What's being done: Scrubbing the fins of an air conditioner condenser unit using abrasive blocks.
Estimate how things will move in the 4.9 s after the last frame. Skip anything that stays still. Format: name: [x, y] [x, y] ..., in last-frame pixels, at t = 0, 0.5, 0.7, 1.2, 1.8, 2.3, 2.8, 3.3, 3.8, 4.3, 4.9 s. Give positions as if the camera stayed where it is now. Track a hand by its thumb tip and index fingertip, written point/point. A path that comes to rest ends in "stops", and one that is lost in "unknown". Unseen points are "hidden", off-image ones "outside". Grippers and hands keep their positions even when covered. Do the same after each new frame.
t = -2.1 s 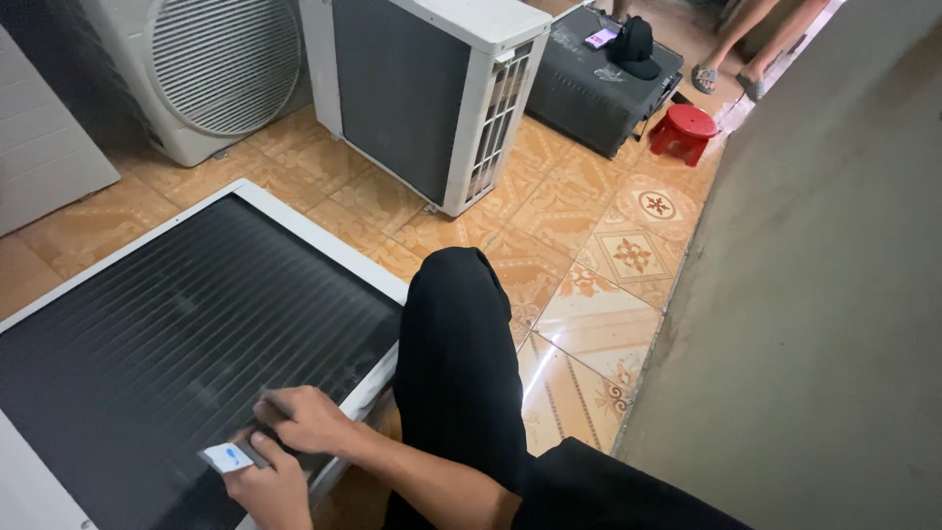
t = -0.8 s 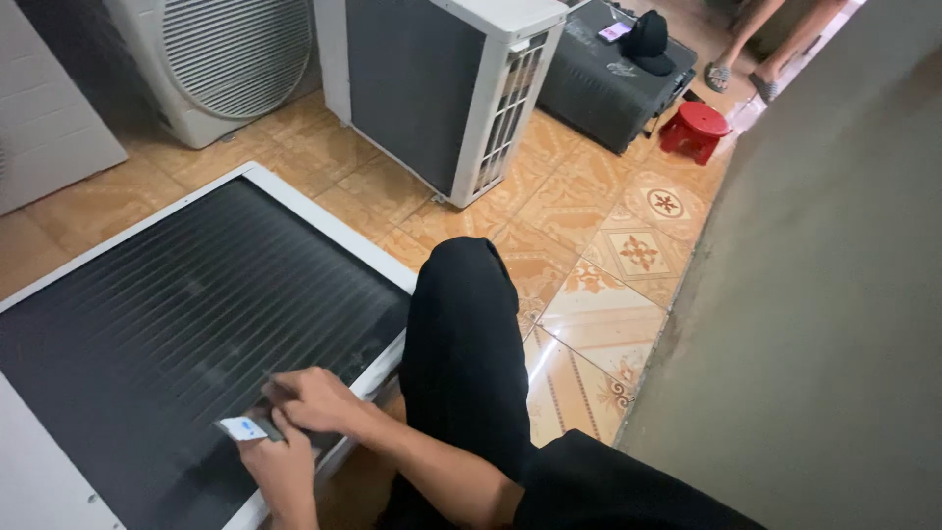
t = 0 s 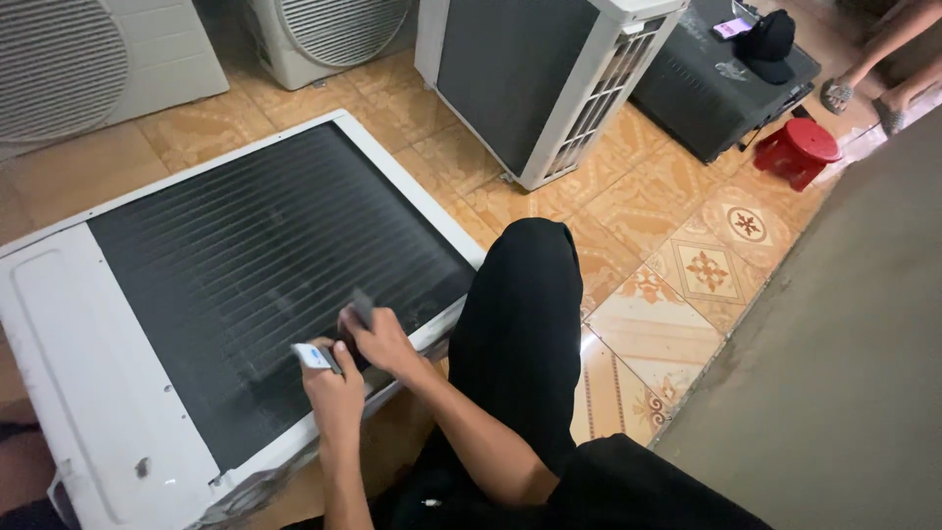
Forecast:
flat grey abrasive block with white and blue label: [319, 356] [320, 354] [320, 353] [309, 359] [312, 356] [309, 360] [291, 370] [304, 357] [304, 355] [300, 358] [296, 365]
plain flat grey abrasive block: [362, 311] [354, 320] [353, 319] [358, 313] [351, 320] [533, 310] [354, 309] [334, 338] stops
left hand: [342, 348]/[334, 343] [347, 347]/[331, 339] [347, 346]/[336, 338] [335, 348]/[336, 346] [342, 347]/[337, 341] [331, 347]/[327, 342] [307, 358]/[309, 351] [325, 361]/[312, 344] [322, 367]/[312, 355] [323, 367]/[309, 357] [317, 371]/[305, 364]
right hand: [347, 315]/[345, 328] [346, 325]/[353, 339] [346, 328]/[349, 340] [343, 319]/[343, 335] [341, 331]/[339, 341] [507, 359]/[530, 303] [334, 318]/[325, 314] [332, 345]/[331, 342] [342, 353]/[336, 343] [341, 364]/[315, 290] [339, 347]/[334, 348]

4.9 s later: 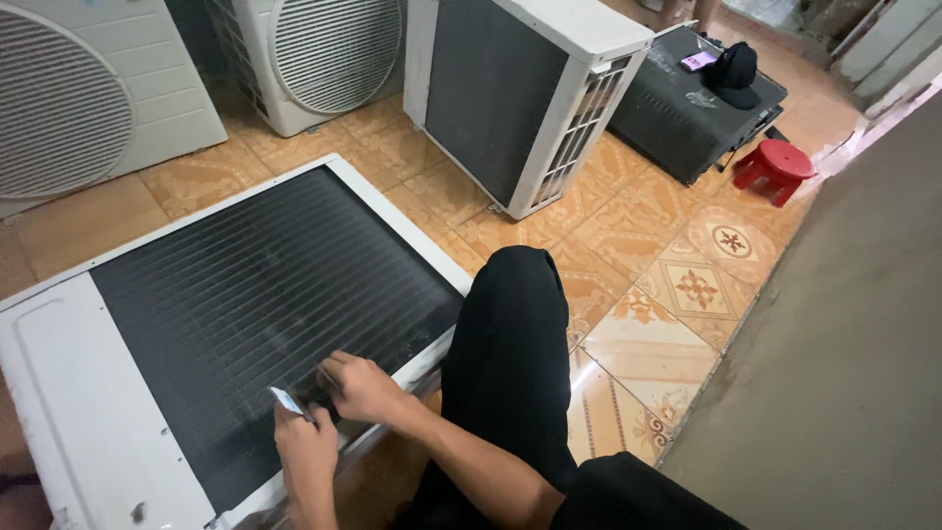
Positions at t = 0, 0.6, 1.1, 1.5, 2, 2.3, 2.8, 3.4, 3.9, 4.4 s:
flat grey abrasive block with white and blue label: [293, 405] [286, 398] [272, 412] [279, 406] [271, 416] [269, 417] [269, 412] [250, 426] [218, 455] [245, 435]
plain flat grey abrasive block: [330, 378] [328, 385] [331, 381] [320, 386] [324, 392] [312, 397] [315, 394] [315, 391] [323, 386] [291, 415]
left hand: [314, 410]/[303, 404] [309, 404]/[302, 392] [300, 408]/[298, 397] [304, 411]/[298, 399] [299, 411]/[293, 405] [291, 412]/[289, 403] [291, 410]/[290, 409] [272, 415]/[277, 412] [231, 436]/[252, 423] [261, 427]/[259, 421]
right hand: [334, 385]/[329, 386] [320, 396]/[316, 390] [320, 395]/[315, 384] [315, 409]/[309, 396] [309, 409]/[307, 395] [310, 416]/[305, 403] [311, 414]/[302, 398] [300, 404]/[293, 398] [301, 390]/[291, 393] [272, 426]/[260, 414]

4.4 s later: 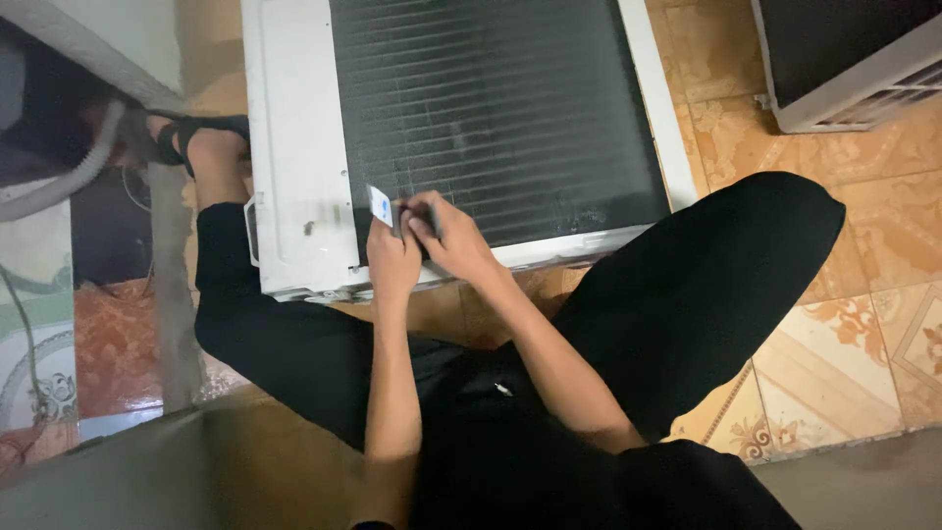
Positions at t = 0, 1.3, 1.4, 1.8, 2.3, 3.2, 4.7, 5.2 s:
flat grey abrasive block with white and blue label: [387, 212] [367, 225] [353, 229] [375, 219] [368, 220] [360, 221] [340, 226] [347, 221]
plain flat grey abrasive block: [431, 221] [425, 225] [442, 219] [422, 219] [413, 219] [410, 219] [402, 225] [387, 223]
left hand: [403, 214]/[403, 206] [385, 227]/[398, 208] [367, 225]/[385, 208] [380, 218]/[393, 215] [379, 214]/[394, 218] [371, 214]/[382, 219] [361, 221]/[365, 207] [372, 230]/[364, 217]
right hand: [412, 221]/[407, 203] [403, 229]/[405, 209] [414, 214]/[413, 205] [393, 228]/[394, 198] [395, 230]/[392, 184] [385, 238]/[386, 200] [381, 236]/[377, 202] [370, 236]/[368, 208]

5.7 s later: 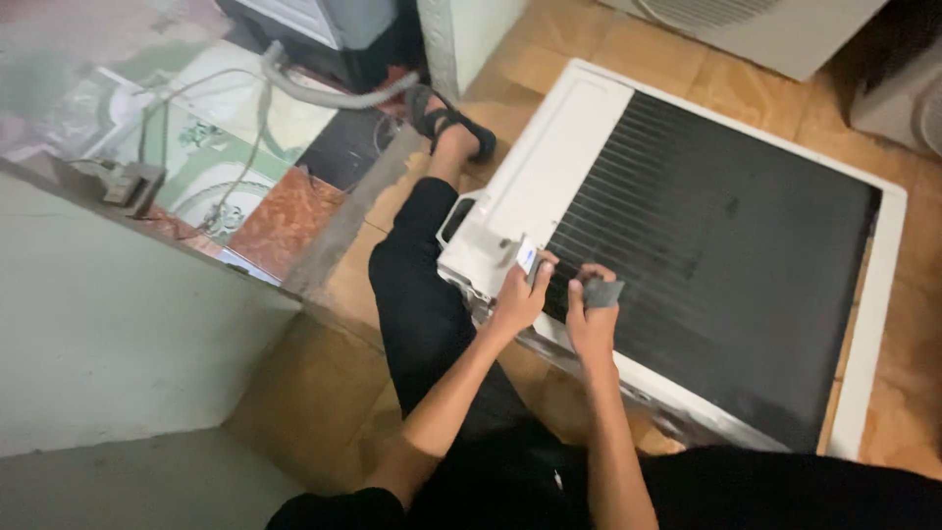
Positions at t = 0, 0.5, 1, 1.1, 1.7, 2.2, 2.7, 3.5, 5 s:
plain flat grey abrasive block: [601, 294] [583, 288] [579, 287] [578, 286] [579, 284] [590, 286] [593, 287] [592, 284] [602, 297]
right hand: [576, 281]/[583, 267] [552, 285]/[571, 262] [549, 283]/[566, 265] [548, 285]/[568, 265] [548, 284]/[568, 259] [563, 273]/[575, 261] [565, 275]/[576, 264] [581, 288]/[583, 262] [585, 281]/[578, 280]

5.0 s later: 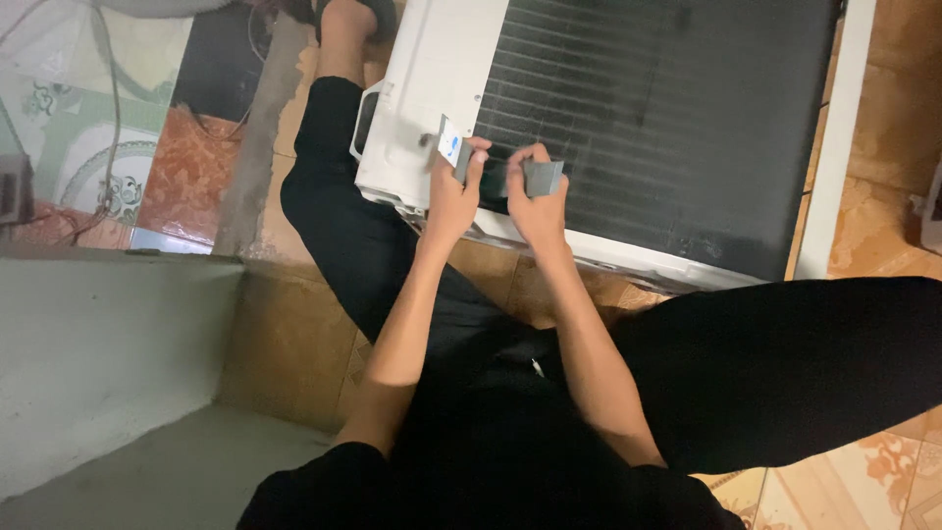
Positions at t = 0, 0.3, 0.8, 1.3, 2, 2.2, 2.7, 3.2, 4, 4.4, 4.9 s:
flat grey abrasive block with white and blue label: [456, 150] [480, 150] [474, 142] [459, 148] [475, 146] [473, 147] [468, 159] [485, 156] [496, 163] [498, 158] [514, 162]
plain flat grey abrasive block: [540, 178] [521, 177] [500, 169] [526, 159] [525, 170] [530, 166] [545, 167] [552, 168] [566, 173] [564, 173] [541, 181]
left hand: [478, 149]/[487, 143] [492, 162]/[496, 146] [489, 159]/[497, 127] [469, 161]/[487, 130] [488, 152]/[503, 147] [502, 155]/[480, 142] [491, 163]/[500, 150] [501, 160]/[508, 148] [509, 167]/[515, 156] [509, 163]/[516, 156] [527, 168]/[525, 161]
right hand: [517, 165]/[510, 166] [491, 168]/[506, 172] [469, 182]/[504, 160] [497, 161]/[509, 166] [508, 165]/[513, 155] [518, 165]/[530, 153] [527, 160]/[523, 163] [526, 169]/[530, 159] [549, 168]/[550, 173] [549, 171]/[548, 174] [530, 174]/[537, 175]

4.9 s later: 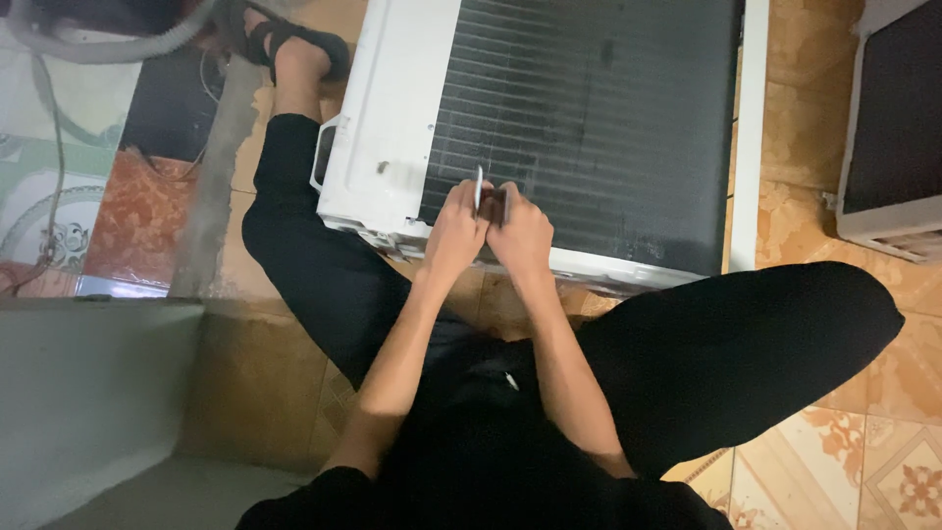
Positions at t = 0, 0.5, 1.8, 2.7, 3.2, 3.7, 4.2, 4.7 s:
flat grey abrasive block with white and blue label: [478, 190] [477, 190] [488, 203] [485, 206] [473, 201] [459, 194] [468, 191] [469, 189]
left hand: [492, 196]/[488, 189] [485, 196]/[486, 191] [489, 221]/[490, 201] [483, 228]/[483, 205] [483, 213]/[478, 206] [482, 201]/[470, 191] [484, 202]/[478, 195] [471, 220]/[467, 192]
right hand: [493, 201]/[499, 201] [494, 204]/[501, 195] [487, 220]/[498, 230] [486, 217]/[495, 215] [480, 205]/[487, 224] [480, 206]/[485, 205] [474, 207]/[482, 223] [471, 216]/[482, 213]

